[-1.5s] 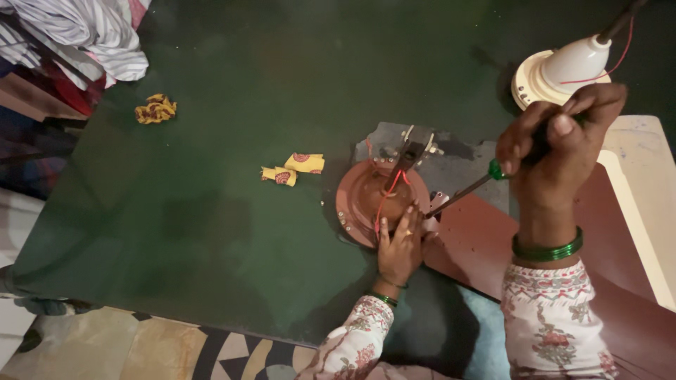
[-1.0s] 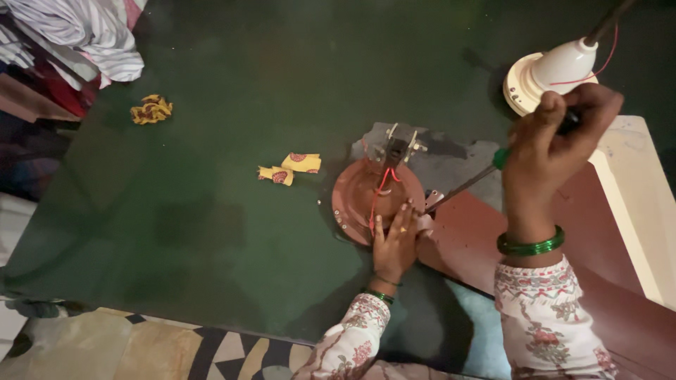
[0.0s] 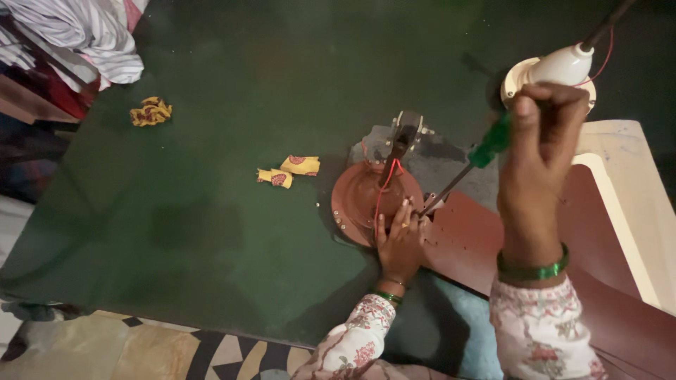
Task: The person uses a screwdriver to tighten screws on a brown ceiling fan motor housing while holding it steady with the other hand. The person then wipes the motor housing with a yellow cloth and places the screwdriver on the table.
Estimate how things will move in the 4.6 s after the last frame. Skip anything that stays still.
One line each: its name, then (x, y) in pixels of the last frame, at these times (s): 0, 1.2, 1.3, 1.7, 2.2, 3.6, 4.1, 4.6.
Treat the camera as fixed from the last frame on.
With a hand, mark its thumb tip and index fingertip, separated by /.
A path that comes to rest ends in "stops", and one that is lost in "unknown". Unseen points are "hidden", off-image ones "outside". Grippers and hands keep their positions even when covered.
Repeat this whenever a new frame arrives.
green-handled screwdriver: (478, 157) (528, 186) (528, 187) (534, 184) (538, 188) (520, 173) (519, 179) (503, 195)
right hand: (534, 109)/(534, 106) (589, 162)/(627, 144) (586, 162)/(621, 147) (595, 155)/(630, 144) (599, 160)/(636, 144) (596, 134)/(598, 140) (596, 138)/(595, 147) (580, 141)/(584, 146)

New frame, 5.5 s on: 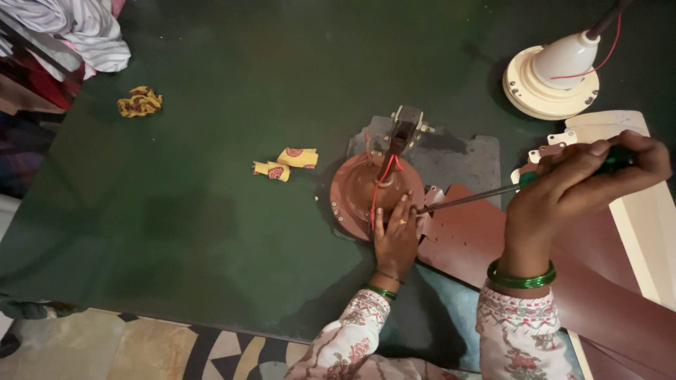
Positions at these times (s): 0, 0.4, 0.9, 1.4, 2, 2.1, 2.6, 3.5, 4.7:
green-handled screwdriver: (526, 182) (531, 181) (528, 184) (493, 190) (524, 195) (520, 202) (506, 204) (509, 184) (485, 172)
right hand: (603, 149)/(610, 142) (610, 155)/(621, 145) (606, 156)/(616, 150) (584, 148)/(597, 138) (597, 168)/(606, 175) (595, 174)/(601, 183) (567, 180)/(576, 188) (575, 145)/(588, 155) (520, 117)/(562, 101)

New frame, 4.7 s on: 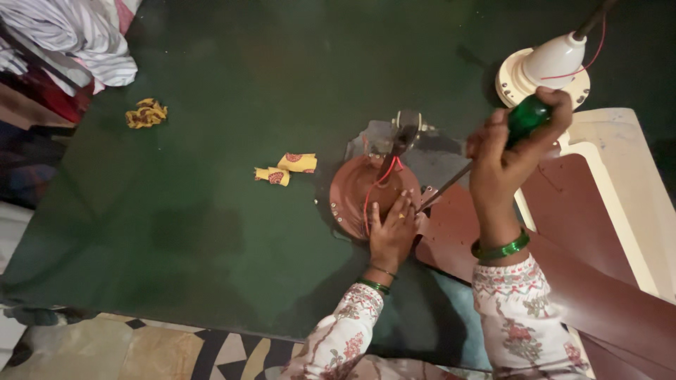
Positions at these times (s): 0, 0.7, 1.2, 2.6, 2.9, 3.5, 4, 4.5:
green-handled screwdriver: (470, 167) (458, 165) (462, 162) (489, 185) (488, 181) (464, 194) (457, 193) (457, 172)
right hand: (500, 114)/(537, 97) (485, 112)/(519, 95) (491, 114)/(514, 114) (573, 152)/(530, 174) (570, 146)/(529, 169) (533, 178)/(499, 194) (521, 159)/(488, 180) (513, 133)/(495, 146)

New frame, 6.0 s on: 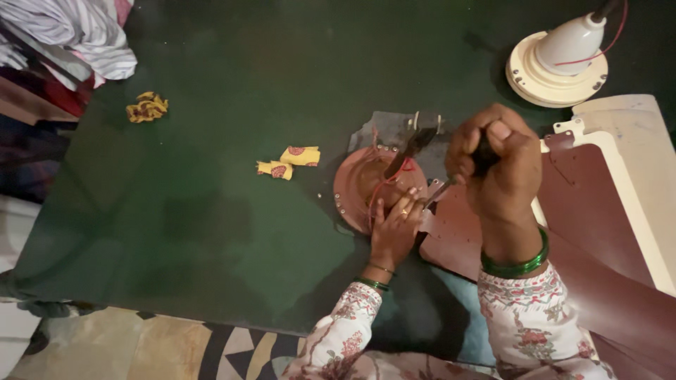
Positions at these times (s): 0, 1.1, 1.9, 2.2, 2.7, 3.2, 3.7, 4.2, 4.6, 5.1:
green-handled screwdriver: (450, 183) (467, 175) (456, 162) (505, 191) (545, 207) (522, 195) (538, 192) (541, 185) (530, 189) (483, 191)
right hand: (503, 123)/(479, 145) (537, 113)/(504, 134) (498, 88)/(472, 105) (602, 137)/(560, 163) outside/(628, 210) (663, 171)/(601, 191) outside/(615, 177) outside/(624, 167) (670, 163)/(616, 167) (567, 152)/(543, 161)

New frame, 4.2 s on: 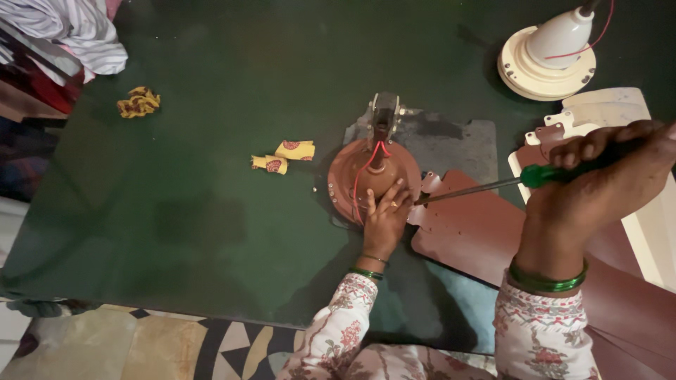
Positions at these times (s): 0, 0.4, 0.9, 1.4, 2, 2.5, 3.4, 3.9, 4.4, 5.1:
green-handled screwdriver: (532, 177) (521, 182) (474, 184) (461, 168) (472, 171) (475, 175) (475, 172) (478, 178) (470, 174) (479, 182)
right hand: outside/(613, 157) (658, 152)/(606, 157) (557, 142)/(533, 152) (540, 141)/(518, 133) (512, 140)/(533, 132) (515, 140)/(546, 132) (515, 155)/(540, 147) (500, 152)/(545, 143) (510, 150)/(534, 135) (523, 164)/(550, 146)

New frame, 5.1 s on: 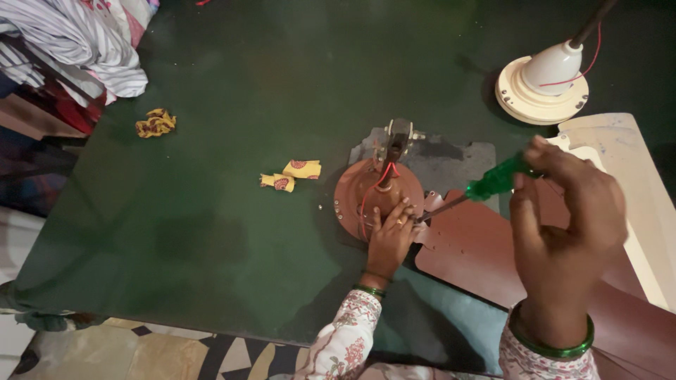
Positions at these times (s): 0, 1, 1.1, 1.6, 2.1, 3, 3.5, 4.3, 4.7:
green-handled screwdriver: (476, 190) (467, 188) (466, 187) (470, 189) (537, 204) (501, 214) (521, 230) (553, 255) (554, 256)
brown fan blade: (492, 260) (492, 260) (492, 260) (492, 260) (492, 260) (492, 259) (519, 262) stops
left hand: (422, 229)/(413, 216) (421, 227)/(411, 214) (420, 227)/(411, 214) (414, 224)/(410, 214) (411, 221)/(408, 206) (443, 259)/(443, 249) (416, 217)/(412, 207) (410, 224)/(411, 211) (407, 227)/(410, 215)
right hand: (515, 175)/(537, 157) (488, 186)/(513, 159) (480, 192)/(509, 161) (489, 183)/(528, 161) (589, 224)/(633, 217) (500, 209)/(505, 201) (554, 216)/(557, 213) (618, 274)/(602, 261) (641, 282)/(617, 260)

